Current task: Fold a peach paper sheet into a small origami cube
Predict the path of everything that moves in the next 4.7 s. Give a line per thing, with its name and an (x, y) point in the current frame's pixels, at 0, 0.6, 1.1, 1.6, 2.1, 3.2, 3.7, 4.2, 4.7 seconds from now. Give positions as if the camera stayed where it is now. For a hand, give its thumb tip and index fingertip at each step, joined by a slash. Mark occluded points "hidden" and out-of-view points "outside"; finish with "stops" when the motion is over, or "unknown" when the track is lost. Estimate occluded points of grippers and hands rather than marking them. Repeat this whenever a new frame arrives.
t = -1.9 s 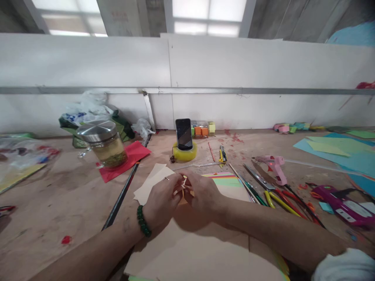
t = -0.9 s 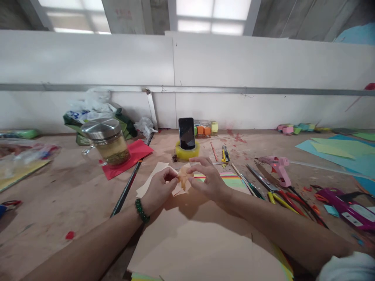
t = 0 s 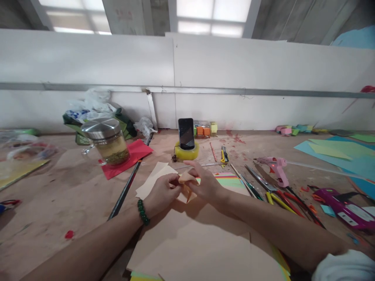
folded peach paper: (186, 187) (183, 181) (181, 182) (176, 180) (180, 180) (181, 180) (181, 181) (180, 183) (181, 185)
left hand: (181, 187)/(185, 187) (178, 185)/(181, 186) (179, 181)/(183, 183) (175, 180)/(177, 182) (176, 180)/(178, 182) (177, 189)/(183, 185) (179, 181)/(181, 186) (179, 180)/(180, 186) (181, 181)/(182, 189)
right hand: (188, 181)/(182, 164) (190, 185)/(183, 181) (186, 179)/(183, 182) (183, 181)/(180, 181) (184, 187)/(184, 179) (189, 183)/(182, 184) (185, 182)/(185, 179) (187, 177)/(185, 178) (185, 180)/(183, 184)

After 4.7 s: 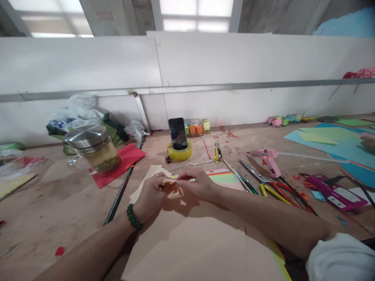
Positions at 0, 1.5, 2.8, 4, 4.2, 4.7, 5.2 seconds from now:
folded peach paper: (175, 187) (179, 190) (185, 181) (182, 174) (179, 174) (176, 178) (176, 184)
left hand: (174, 183)/(176, 191) (174, 182)/(165, 195) (178, 185)/(181, 169) (177, 182)/(176, 174) (172, 179)/(173, 175) (174, 177)/(171, 180) (174, 180)/(174, 181)
right hand: (178, 182)/(177, 186) (181, 186)/(180, 189) (182, 180)/(180, 179) (177, 181)/(181, 166) (180, 179)/(182, 169) (182, 176)/(183, 179) (179, 179)/(179, 180)

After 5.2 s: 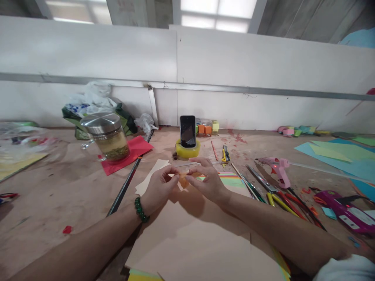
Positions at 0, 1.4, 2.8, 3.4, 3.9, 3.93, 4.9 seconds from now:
left hand: (182, 176)/(181, 177) (171, 185)/(185, 173) (172, 179)/(175, 186) (177, 183)/(180, 189) (175, 179)/(178, 186) (174, 179)/(177, 185) (172, 180)/(175, 180)

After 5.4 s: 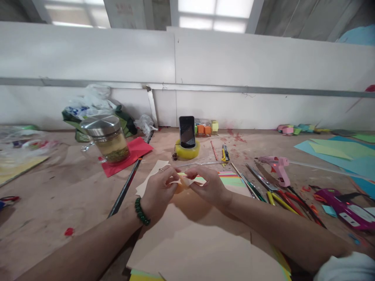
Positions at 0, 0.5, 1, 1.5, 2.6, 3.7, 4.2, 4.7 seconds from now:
folded peach paper: (185, 182) (185, 183) (187, 182) (183, 183) (186, 180) (187, 181) (181, 171) (183, 175)
left hand: (173, 182)/(177, 183) (175, 187)/(181, 190) (175, 190)/(179, 189) (175, 185)/(178, 183) (180, 182)/(187, 179) (185, 183)/(180, 184) (176, 174)/(171, 178) (180, 177)/(176, 180)
right hand: (189, 179)/(185, 180) (192, 180)/(187, 183) (193, 180)/(186, 177) (187, 183)/(183, 183) (188, 177)/(187, 182) (187, 176)/(189, 182) (185, 177)/(191, 169) (184, 184)/(183, 191)

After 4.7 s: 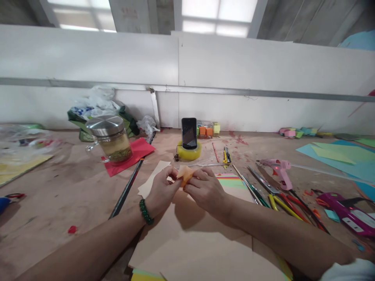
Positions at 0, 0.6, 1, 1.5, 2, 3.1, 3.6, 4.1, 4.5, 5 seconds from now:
folded peach paper: (185, 176) (184, 176) (182, 174) (181, 177) (184, 180) (184, 185) (188, 182) (190, 180) (193, 183) (193, 185)
left hand: (182, 178)/(178, 180) (181, 179)/(179, 180) (178, 174)/(179, 178) (178, 176)/(175, 182) (180, 185)/(185, 187) (184, 185)/(188, 181) (184, 185)/(187, 169) (185, 179)/(190, 169) (187, 178)/(194, 168) (188, 178)/(196, 168)
right hand: (186, 185)/(185, 192) (186, 185)/(183, 190) (189, 179)/(189, 172) (189, 180)/(189, 179) (187, 180)/(185, 182) (185, 183)/(186, 185) (190, 181)/(188, 184) (194, 177)/(190, 177) (193, 180)/(192, 182) (192, 179)/(188, 182)

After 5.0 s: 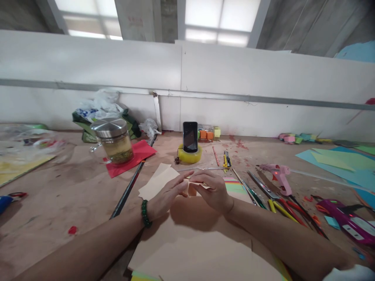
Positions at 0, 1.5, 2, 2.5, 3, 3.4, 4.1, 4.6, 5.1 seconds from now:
folded peach paper: (194, 187) (188, 192) (188, 193) (187, 190) stops
left hand: (189, 181)/(196, 171) (182, 189)/(190, 191) (184, 189)/(192, 191) (187, 176)/(191, 171) (187, 200)/(193, 167) (188, 202)/(193, 164) (184, 199)/(196, 173) (183, 197)/(201, 178) (184, 196)/(198, 176)
right hand: (193, 182)/(189, 184) (191, 188)/(184, 190) (184, 190)/(188, 189) (188, 184)/(188, 188) (191, 188)/(187, 189) (193, 187)/(190, 188) (194, 188)/(191, 190) (193, 187)/(195, 194) (191, 186)/(198, 193)

